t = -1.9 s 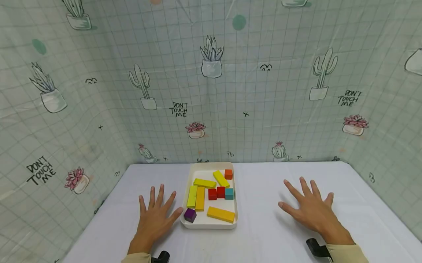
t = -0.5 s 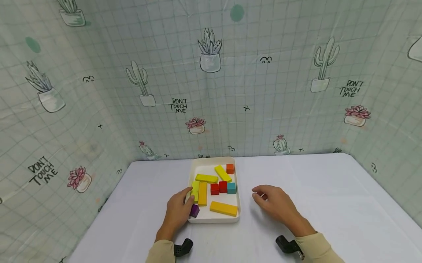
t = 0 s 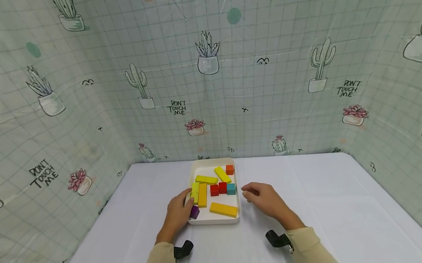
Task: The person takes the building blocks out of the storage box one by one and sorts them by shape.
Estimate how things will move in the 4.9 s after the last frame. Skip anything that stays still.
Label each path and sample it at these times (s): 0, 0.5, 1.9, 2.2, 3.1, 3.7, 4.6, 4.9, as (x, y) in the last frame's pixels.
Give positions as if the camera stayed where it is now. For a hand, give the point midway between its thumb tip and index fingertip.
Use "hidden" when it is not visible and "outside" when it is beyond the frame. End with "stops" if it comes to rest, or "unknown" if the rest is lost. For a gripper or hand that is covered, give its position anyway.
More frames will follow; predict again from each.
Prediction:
teal cube block: (231, 189) (231, 189) (231, 189) (230, 189) (230, 189) (232, 183) (244, 181) (250, 183)
right hand: (243, 191) (237, 185) (232, 184) (231, 185) (231, 188) (233, 182) (245, 178) (252, 180)

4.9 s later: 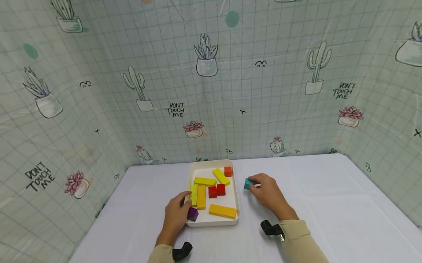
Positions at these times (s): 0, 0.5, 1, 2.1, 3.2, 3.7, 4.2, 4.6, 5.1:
right hand: (250, 181) (255, 183) (255, 184) (255, 183) (245, 176) (227, 177) (221, 181) (220, 185) (220, 188)

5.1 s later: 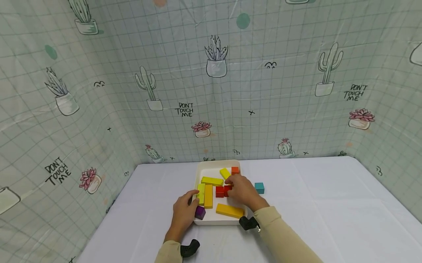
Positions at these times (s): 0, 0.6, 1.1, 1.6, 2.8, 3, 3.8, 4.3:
red cube block: (228, 190) (227, 192) (227, 189) (226, 188) (242, 184) (246, 183) (264, 180) (267, 181)
right hand: (228, 188) (226, 188) (226, 185) (226, 183) (242, 179) (245, 178) (264, 175) (268, 175)

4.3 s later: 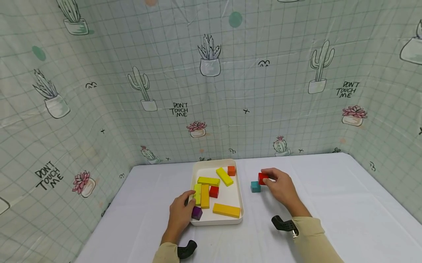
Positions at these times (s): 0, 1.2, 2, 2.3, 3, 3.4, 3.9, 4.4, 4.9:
right hand: (264, 173) (267, 180) (267, 182) (268, 183) (269, 182) (270, 182) (272, 177) (274, 173) (267, 174)

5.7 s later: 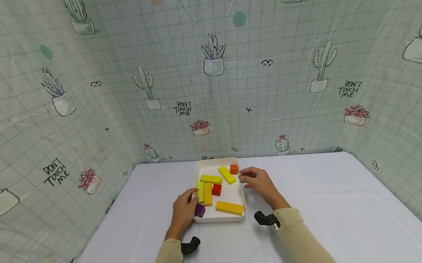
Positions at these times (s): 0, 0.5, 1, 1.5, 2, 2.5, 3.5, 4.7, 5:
red cube block: (217, 190) (217, 190) (217, 190) (217, 190) (217, 190) (217, 189) (217, 189) (218, 181) (220, 178)
right hand: (241, 174) (228, 175) (223, 176) (219, 180) (219, 184) (218, 188) (220, 189) (220, 178) (222, 175)

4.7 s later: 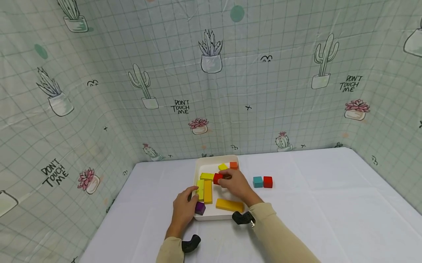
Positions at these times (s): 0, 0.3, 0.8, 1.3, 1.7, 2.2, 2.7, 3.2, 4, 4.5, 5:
red cube block: (218, 179) (220, 176) (224, 178) (231, 179) (239, 176) (251, 173) (261, 172) (276, 172) (277, 182) stops
right hand: (220, 176) (222, 174) (226, 175) (232, 176) (241, 172) (254, 169) (264, 168) (278, 167) (279, 177) stops

